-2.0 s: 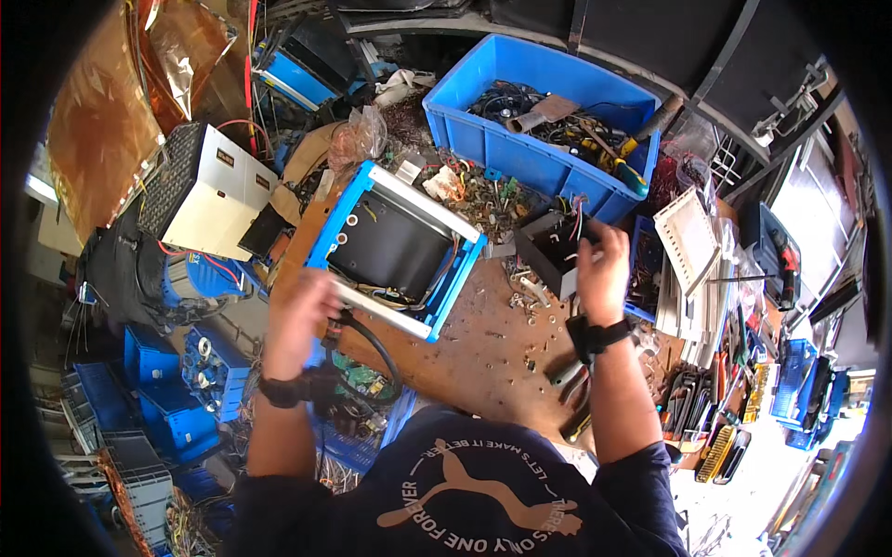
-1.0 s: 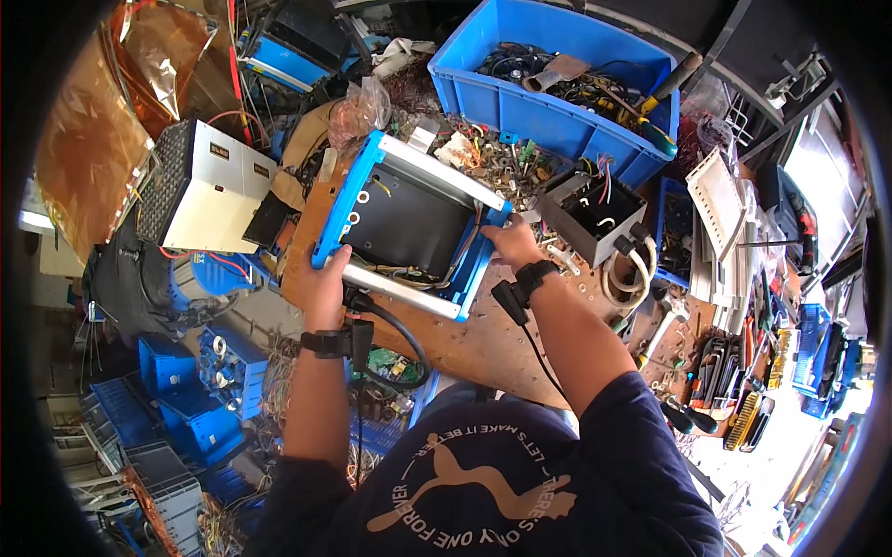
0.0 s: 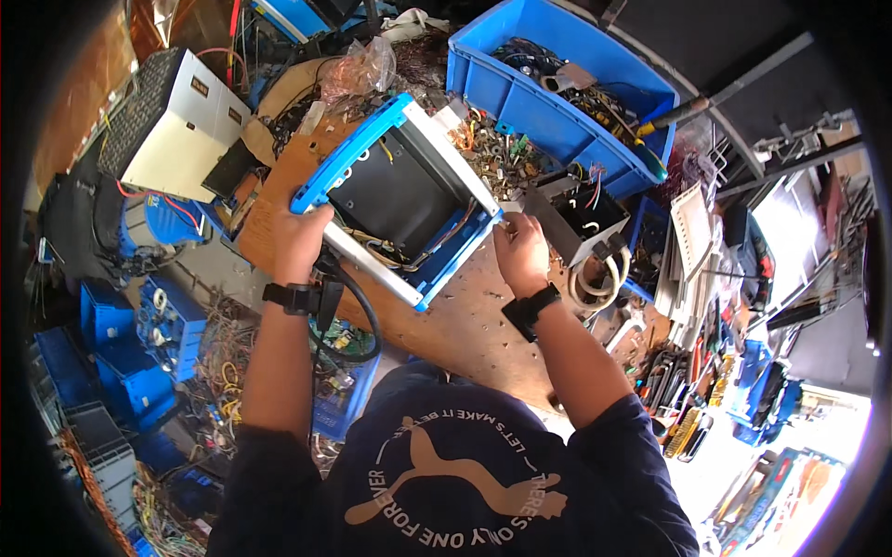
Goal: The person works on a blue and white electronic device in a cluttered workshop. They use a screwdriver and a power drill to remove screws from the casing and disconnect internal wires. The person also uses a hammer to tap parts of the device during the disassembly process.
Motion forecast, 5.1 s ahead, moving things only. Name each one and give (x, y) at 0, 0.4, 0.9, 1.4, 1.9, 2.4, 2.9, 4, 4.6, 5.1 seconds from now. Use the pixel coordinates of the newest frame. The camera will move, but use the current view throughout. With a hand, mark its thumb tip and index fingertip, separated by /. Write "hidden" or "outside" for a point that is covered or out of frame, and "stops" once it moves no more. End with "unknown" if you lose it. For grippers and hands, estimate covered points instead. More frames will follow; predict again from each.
left hand: (329, 205)/(315, 189) (337, 203)/(314, 188) (344, 204)/(319, 186) (336, 203)/(314, 188) (330, 207)/(286, 183) (455, 206)/(449, 199) (452, 203)/(448, 204) (451, 205)/(450, 204) (455, 210)/(454, 207) (456, 211)/(450, 208)
right hand: (494, 229)/(502, 220) (468, 223)/(472, 224) (461, 221)/(467, 219) (460, 222)/(464, 218) (486, 245)/(491, 240) (488, 275)/(489, 272) (479, 272)/(477, 269) (471, 224)/(488, 199) stops

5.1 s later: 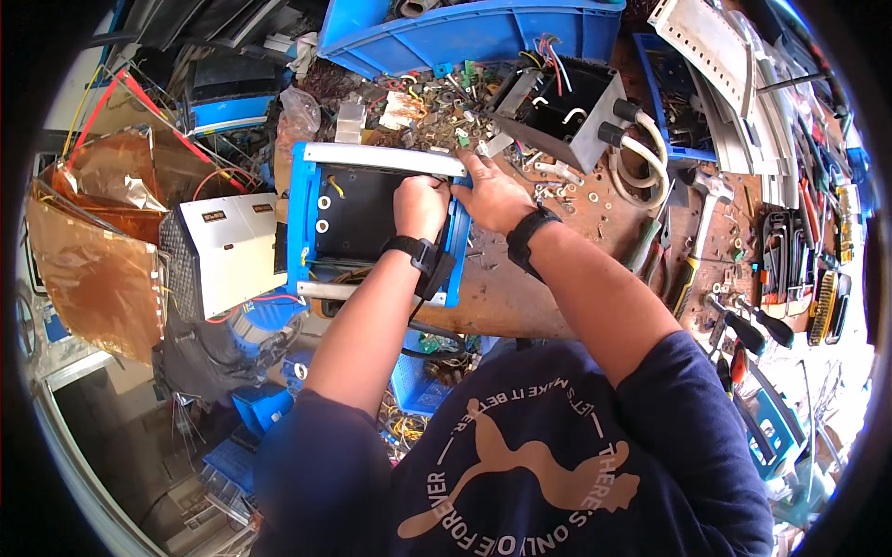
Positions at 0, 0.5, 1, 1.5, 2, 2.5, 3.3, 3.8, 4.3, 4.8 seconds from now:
blue and white device casing: (379, 223) (379, 225) (379, 226) (382, 224) (383, 223) (380, 225) (385, 230) (379, 247) (385, 230) (380, 232)
left hand: (447, 185)/(443, 184) (446, 182)/(440, 184) (444, 188)/(440, 191) (401, 225)/(393, 215) (284, 257)/(293, 257) (288, 262)/(295, 255) (291, 272)/(292, 264) (286, 293)/(288, 284) (287, 280)/(288, 267) (286, 288)/(286, 284)
right hand: (457, 190)/(465, 153) (457, 185)/(463, 157) (459, 185)/(464, 159) (455, 168)/(458, 151) (442, 170)/(446, 148) (410, 205)/(405, 187) (355, 273)/(358, 271) (365, 283)/(366, 285) (361, 283)/(356, 283) (376, 297)/(370, 293)

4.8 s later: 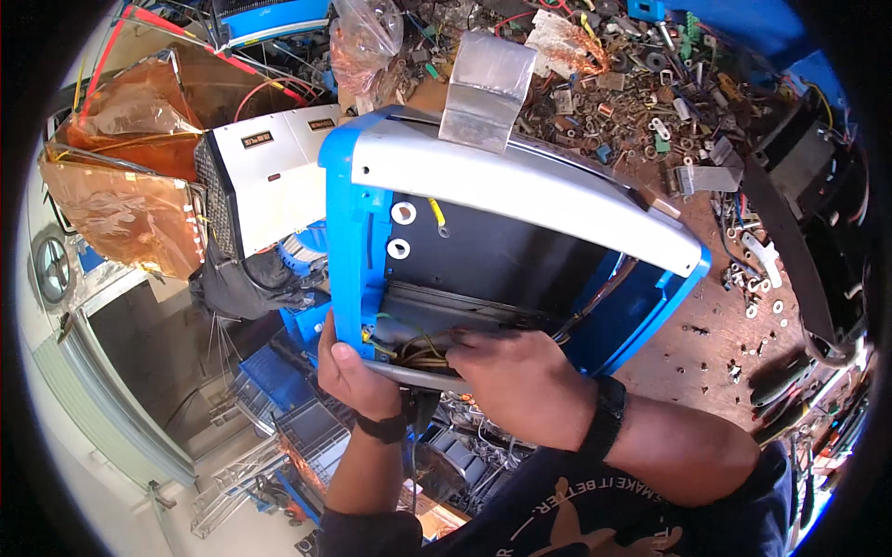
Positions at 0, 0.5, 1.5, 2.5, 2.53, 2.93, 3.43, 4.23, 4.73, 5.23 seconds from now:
blue and white device casing: (495, 258) (496, 257) (504, 283) (506, 253) (506, 255) (506, 255) (513, 256) (510, 257) (513, 256) (501, 265)
left hand: (337, 340)/(337, 305) (339, 339)/(340, 300) (355, 299)/(349, 273) (355, 318)/(341, 287) (355, 318)/(341, 287) (351, 317)/(341, 285) (348, 316)/(339, 286) (346, 317)/(340, 285) (348, 315)/(343, 285) (354, 310)/(346, 279)
right hand: (476, 376)/(467, 369) (485, 358)/(478, 353) (661, 339)/(661, 321) (547, 343)/(543, 334) (547, 345)/(543, 336) (511, 314)/(514, 295) (511, 298)/(518, 269) (485, 307)/(528, 291) (533, 357)/(544, 330) (559, 391)/(561, 371)

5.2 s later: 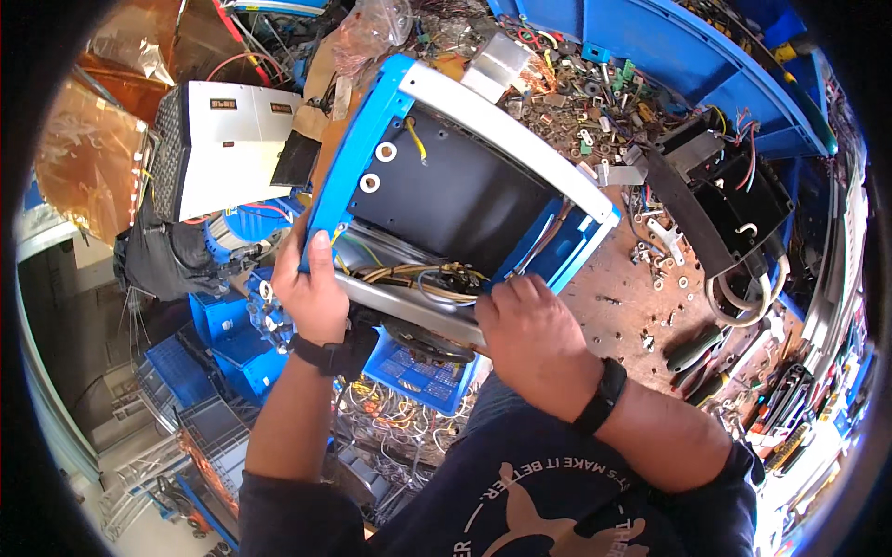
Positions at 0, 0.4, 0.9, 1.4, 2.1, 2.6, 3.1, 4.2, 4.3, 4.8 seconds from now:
blue and white device casing: (453, 209) (449, 211) (438, 213) (395, 261) (435, 227) (424, 230) (427, 229) (477, 201) (451, 195) (443, 204)
left hand: (315, 233)/(310, 211) (323, 229)/(317, 208) (338, 221)/(323, 206) (346, 215)/(327, 196) (352, 212)/(330, 196) (350, 213)/(328, 200) (351, 212)/(331, 199) (363, 228)/(345, 220) (498, 222)/(494, 219) (559, 197)/(557, 198)
right hand: (493, 331)/(493, 315) (510, 300)/(513, 283) (550, 284)/(544, 278) (636, 262)/(636, 257) (589, 207)/(594, 197) (581, 214)/(591, 208) (585, 216)/(593, 212) (613, 199)/(624, 171) (606, 199)/(618, 172) (590, 205)/(601, 191)

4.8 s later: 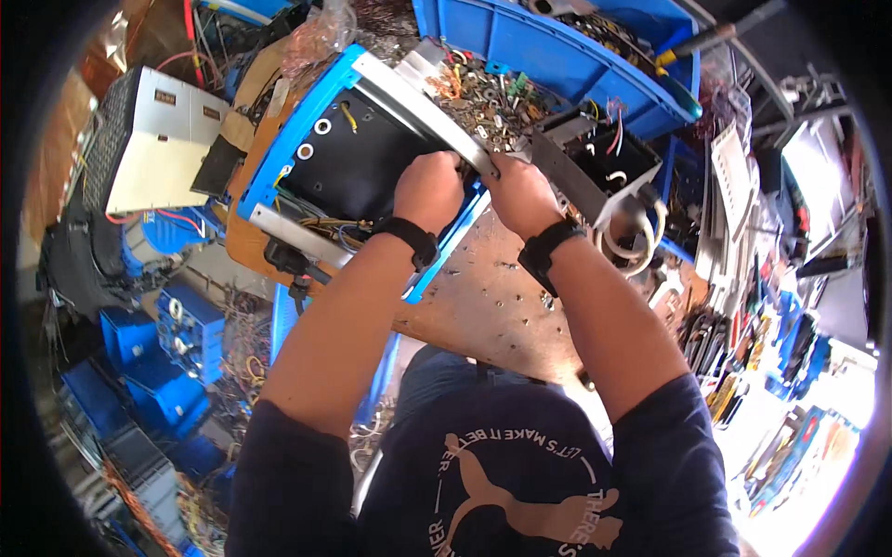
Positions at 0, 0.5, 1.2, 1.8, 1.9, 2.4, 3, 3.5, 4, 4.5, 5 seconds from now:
blue and white device casing: (365, 170) (370, 171) (373, 173) (374, 173) (374, 172) (370, 174) (372, 177) (377, 176) (404, 182) (372, 176) (347, 180)
left hand: (459, 172)/(458, 175) (462, 170)/(458, 171) (453, 169)/(452, 169) (452, 168)/(446, 174) (453, 170)/(449, 171) (450, 171)/(446, 176) (462, 174)/(460, 174) (456, 167)/(451, 170) (374, 197)/(373, 182) (265, 199)/(239, 169) (294, 181)/(267, 148)
right hand: (485, 180)/(494, 170) (481, 178)/(491, 173) (483, 177)/(489, 169) (481, 180)/(488, 172) (481, 179)/(489, 171) (481, 185)/(489, 173) (479, 188)/(486, 175) (474, 184)/(483, 177) (533, 220)/(538, 222) (597, 288)/(628, 284) (619, 297)/(620, 302)

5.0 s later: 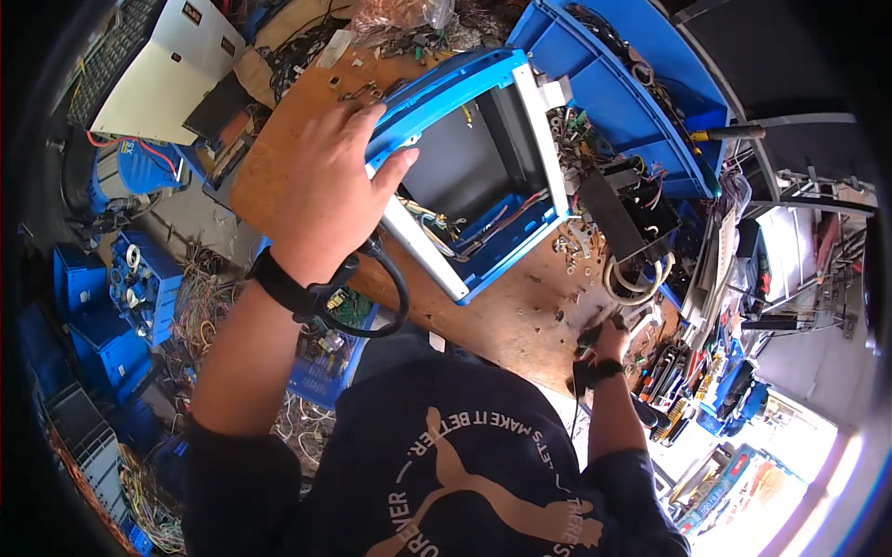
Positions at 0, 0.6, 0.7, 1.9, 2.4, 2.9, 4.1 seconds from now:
green-handled screwdriver: (591, 336) (582, 299) (578, 294) (560, 260) (567, 259) (578, 261) (554, 249)
left hand: (404, 155)/(381, 106) (401, 160)/(397, 103) (402, 160)/(398, 102) (396, 160)/(389, 102) (393, 157)/(383, 104) (392, 155)/(380, 103) (402, 151)/(392, 97)
right hand: (607, 317)/(605, 321) (586, 328)/(593, 297) (583, 325)/(591, 291) (555, 290)/(569, 260) (567, 287)/(579, 249) (579, 290)/(589, 251) (547, 273)/(567, 243)

